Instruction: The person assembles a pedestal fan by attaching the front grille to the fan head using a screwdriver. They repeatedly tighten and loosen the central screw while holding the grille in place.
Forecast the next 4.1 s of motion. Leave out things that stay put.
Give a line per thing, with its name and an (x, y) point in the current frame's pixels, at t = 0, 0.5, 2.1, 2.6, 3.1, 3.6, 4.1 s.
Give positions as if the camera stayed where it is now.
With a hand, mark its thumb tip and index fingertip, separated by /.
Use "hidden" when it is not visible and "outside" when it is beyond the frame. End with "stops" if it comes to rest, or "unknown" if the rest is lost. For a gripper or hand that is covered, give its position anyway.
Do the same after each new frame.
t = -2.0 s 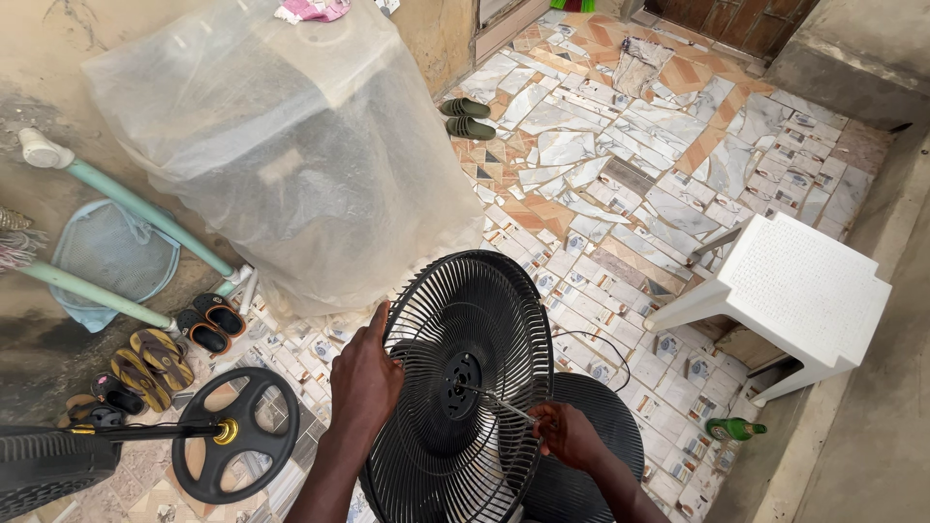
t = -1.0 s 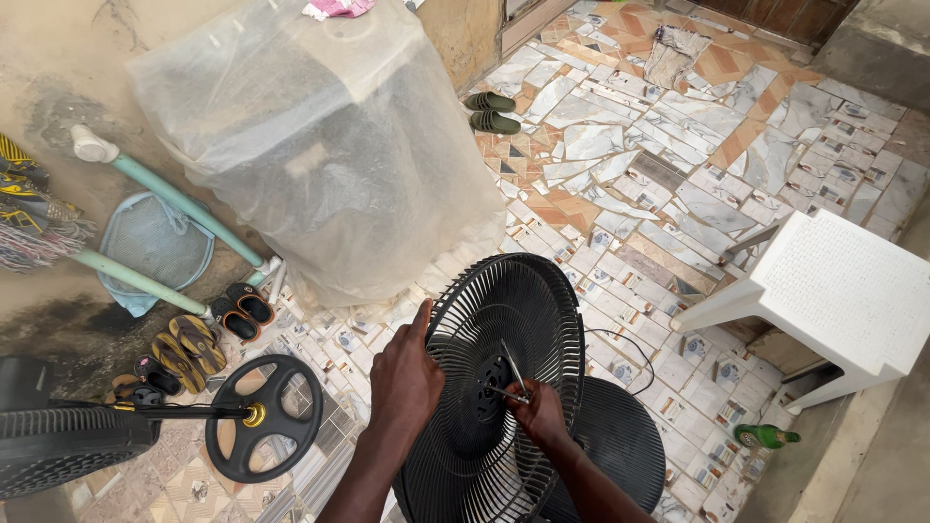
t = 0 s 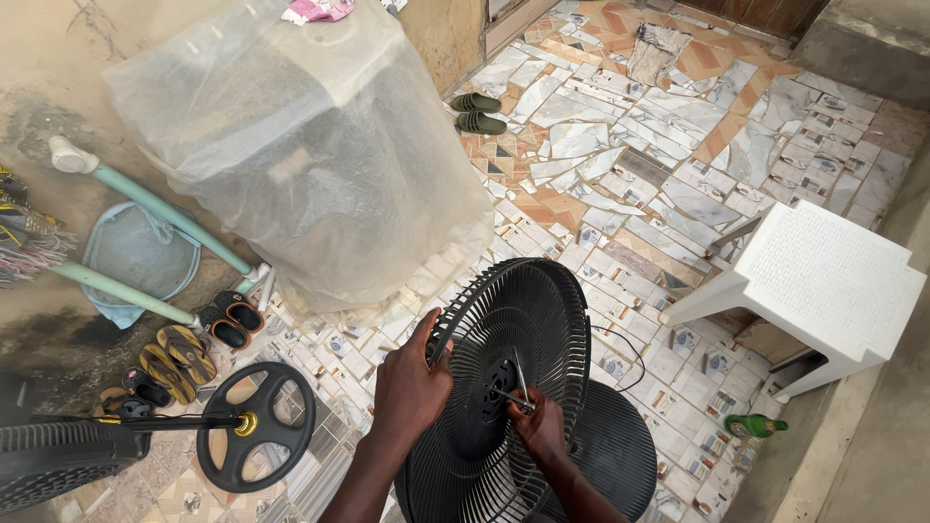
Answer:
black fan head with rear grille: (494, 392) (496, 391) hidden hidden (601, 451) (544, 518) (511, 502)
metal screwdriver: (522, 379) (578, 392) outside hidden hidden outside outside
right hand: (515, 408)/(510, 407) (552, 409)/(550, 403) outside outside unknown

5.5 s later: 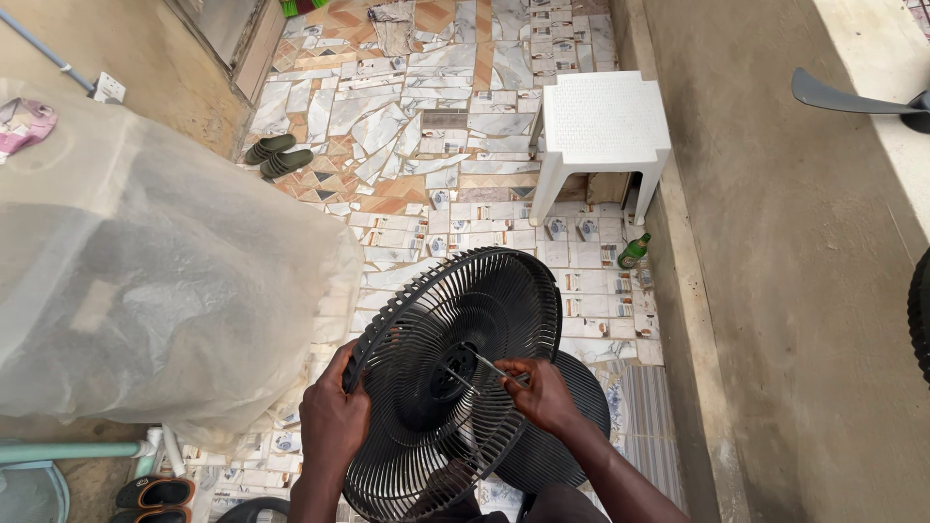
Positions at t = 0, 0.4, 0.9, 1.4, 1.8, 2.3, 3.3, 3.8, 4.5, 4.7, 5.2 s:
left hand: (356, 382)/(357, 343) (353, 384)/(356, 344) (354, 381)/(326, 320) (453, 367)/(465, 375) (461, 368)/(473, 374) stops

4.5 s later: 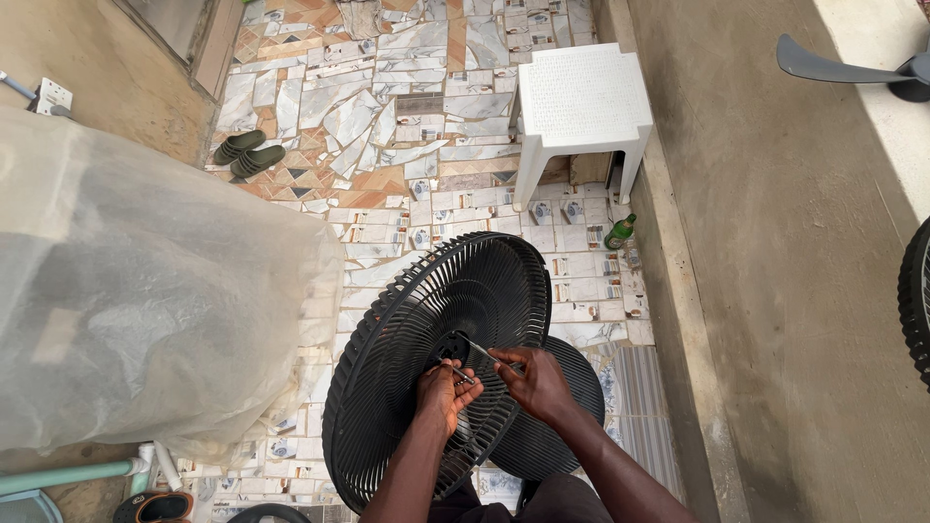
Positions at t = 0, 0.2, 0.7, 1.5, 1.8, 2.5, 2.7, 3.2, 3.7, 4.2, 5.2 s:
right hand: (495, 366)/(491, 354) (496, 366)/(491, 353) (496, 365)/(492, 353) (510, 361)/(499, 348) (493, 339)/(497, 331) (498, 357)/(506, 351) (518, 340)/(513, 348) (509, 358)/(517, 362) (514, 352)/(518, 376) (508, 354)/(517, 371) (504, 357)/(511, 354)

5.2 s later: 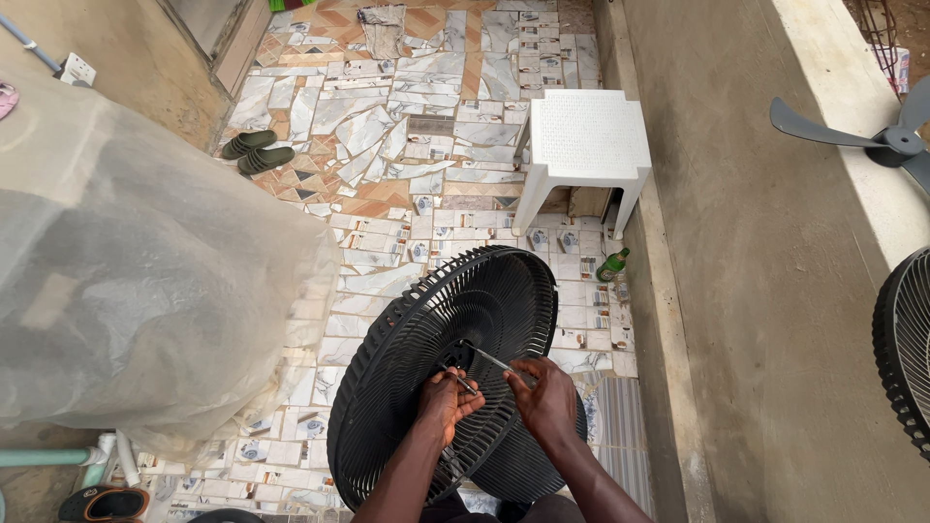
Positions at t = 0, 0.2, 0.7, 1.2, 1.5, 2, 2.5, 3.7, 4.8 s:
metal screwdriver: (497, 362) (495, 363) (495, 361) (498, 363) (496, 363) (496, 363) (516, 330) (498, 320) (495, 323)
right hand: (507, 370)/(513, 369) (514, 368)/(521, 390) (511, 375)/(516, 388) (508, 373)/(514, 372) (505, 375)/(510, 378) (504, 379)/(513, 379) (487, 362)/(487, 366) (470, 350)/(469, 350) (473, 351)/(472, 352)

